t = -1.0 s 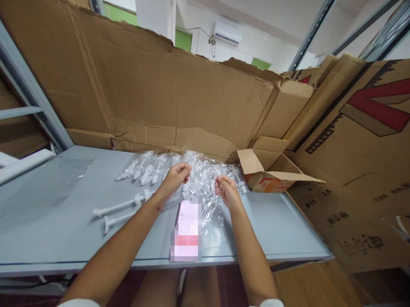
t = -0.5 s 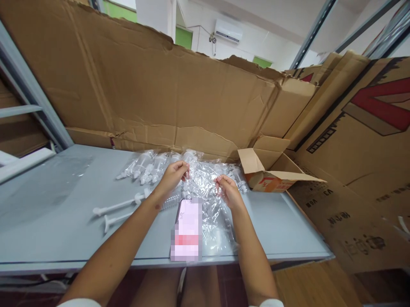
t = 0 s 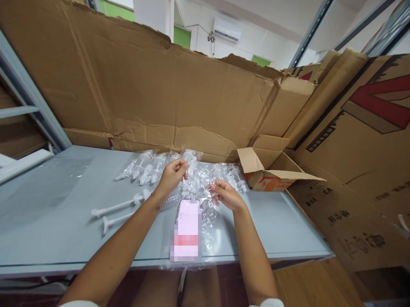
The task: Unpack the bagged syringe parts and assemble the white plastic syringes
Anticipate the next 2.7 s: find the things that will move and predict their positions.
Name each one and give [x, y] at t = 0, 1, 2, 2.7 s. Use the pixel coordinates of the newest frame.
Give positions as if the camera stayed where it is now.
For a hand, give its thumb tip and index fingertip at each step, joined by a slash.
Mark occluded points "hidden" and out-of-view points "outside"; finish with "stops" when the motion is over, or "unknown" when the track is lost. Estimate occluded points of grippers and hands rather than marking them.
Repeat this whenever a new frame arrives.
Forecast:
clear plastic bag: [195, 213] [195, 204] [208, 172] [207, 155]
right hand: [213, 184]/[209, 188] [211, 179]/[212, 184] [219, 174]/[217, 182] [218, 173]/[213, 181]

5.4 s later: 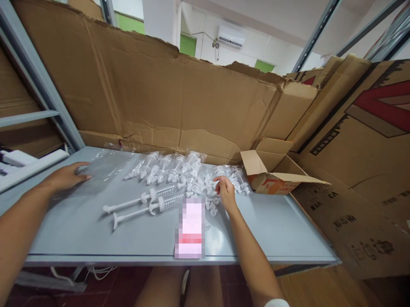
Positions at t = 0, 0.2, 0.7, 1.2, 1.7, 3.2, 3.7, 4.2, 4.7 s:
clear plastic bag: [191, 166] [191, 166] [190, 165] [211, 159] [215, 171] [207, 192] [198, 190] [198, 194] [200, 195]
white plastic syringe: [190, 169] [190, 169] [189, 167] [207, 161] [212, 173] [203, 189] [195, 189] [196, 194] [197, 197]
right hand: [223, 178]/[214, 182] [220, 179]/[212, 182] [229, 175]/[221, 177] [220, 176]/[215, 176] [220, 179]/[220, 175] [217, 187]/[214, 187] [213, 196]/[208, 188] [213, 197]/[206, 189] [213, 199]/[207, 195]

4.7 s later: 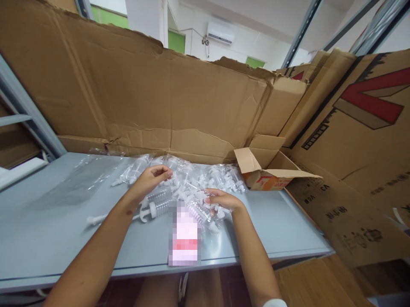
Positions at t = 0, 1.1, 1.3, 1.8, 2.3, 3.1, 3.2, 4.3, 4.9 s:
clear plastic bag: [192, 198] [204, 216] [206, 213] [200, 203] [201, 198] [214, 188] [214, 188] [216, 177] [226, 170]
white plastic syringe: [190, 200] [196, 215] [192, 209] [139, 180] [128, 188] [131, 191] [129, 193] stops
left hand: [173, 174]/[172, 177] [175, 210]/[180, 211] [161, 192]/[163, 194] [94, 178]/[96, 174] [82, 203]/[87, 198] [113, 193]/[106, 188] [125, 186]/[120, 181] [194, 176]/[191, 164] [203, 190]/[207, 186]
right hand: [207, 201]/[201, 196] [212, 211]/[199, 203] [212, 206]/[201, 198] [211, 199]/[204, 192] [215, 194]/[208, 187] [226, 186]/[219, 179] [226, 186]/[219, 179] [247, 171]/[241, 162] [237, 161]/[248, 150]

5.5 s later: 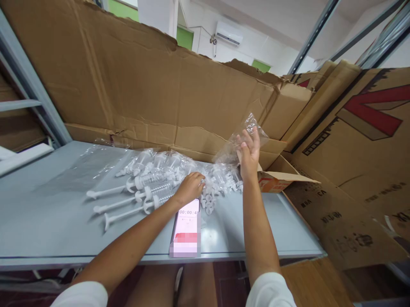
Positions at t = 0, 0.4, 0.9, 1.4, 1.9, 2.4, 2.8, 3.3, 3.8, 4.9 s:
clear plastic bag: [234, 153] [231, 168] [215, 192] [200, 202] [206, 189] [215, 175] [159, 140] [118, 153] [83, 164] [87, 164]
left hand: [204, 182]/[207, 179] [207, 175]/[206, 175] [203, 169]/[203, 168] [198, 167]/[195, 169] [194, 164]/[192, 167] [196, 175]/[194, 182] [137, 155]/[139, 159] unknown
right hand: [245, 144]/[256, 128] [248, 156]/[246, 143] [227, 167]/[216, 166] [222, 168]/[218, 173] [220, 170]/[215, 173] [226, 169]/[221, 175] [220, 171]/[215, 172] [215, 173]/[211, 174] [214, 173]/[211, 176] [204, 212]/[204, 193]

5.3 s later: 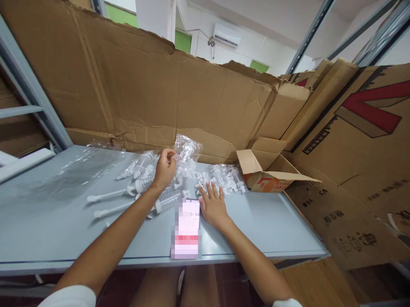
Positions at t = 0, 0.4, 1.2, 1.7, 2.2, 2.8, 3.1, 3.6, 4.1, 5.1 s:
white plastic syringe: [135, 188] [135, 188] [135, 188] [135, 188] [135, 188] [135, 188] [135, 188] [135, 188] [135, 188] [132, 198]
clear plastic bag: [184, 158] [188, 161] [195, 171] [187, 178] [195, 192] [208, 202] [208, 202] [205, 188] [212, 183] [213, 177]
white plastic syringe: [183, 165] [186, 165] [194, 177] [187, 180] [188, 189] [198, 198] [199, 200] [173, 178] [145, 184] [157, 185]
white plastic syringe: [151, 210] [151, 210] [151, 210] [151, 210] [151, 210] [151, 210] [151, 210] [151, 210] [151, 210] [145, 223]
left hand: [174, 158]/[175, 153] [176, 160]/[173, 157] [184, 169]/[188, 160] [157, 157]/[155, 155] [173, 172]/[179, 170] [179, 189]/[186, 182] [183, 195]/[186, 192] [140, 173]/[139, 167] [111, 198]/[102, 196] [161, 186]/[163, 176]
right hand: [201, 199]/[200, 186] [196, 187]/[196, 178] [204, 180]/[207, 168] [211, 190]/[209, 175] [216, 195]/[211, 180] [224, 200]/[217, 185] [224, 201]/[216, 187] [225, 192]/[221, 179] [230, 188]/[227, 177] [231, 185]/[229, 173]

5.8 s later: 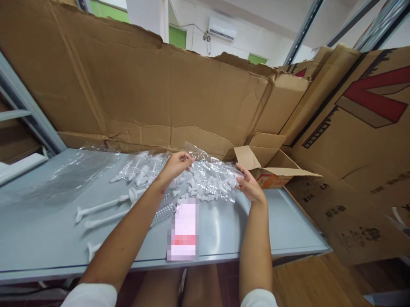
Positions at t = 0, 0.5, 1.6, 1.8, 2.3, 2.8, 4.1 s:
clear plastic bag: [213, 172] [220, 168] [226, 145] [227, 148] [207, 189] [192, 187] [79, 160]
left hand: [196, 158]/[191, 161] [200, 168]/[196, 167] [198, 161]/[198, 157] [198, 161]/[198, 162] [201, 158]/[199, 161] [178, 147]/[183, 151] [73, 152]/[56, 165]
right hand: [238, 178]/[237, 164] [242, 166]/[249, 157] [256, 143]/[259, 130] [257, 148]/[256, 141] [220, 167]/[217, 165] [207, 179]/[202, 185] [221, 178]/[217, 181]

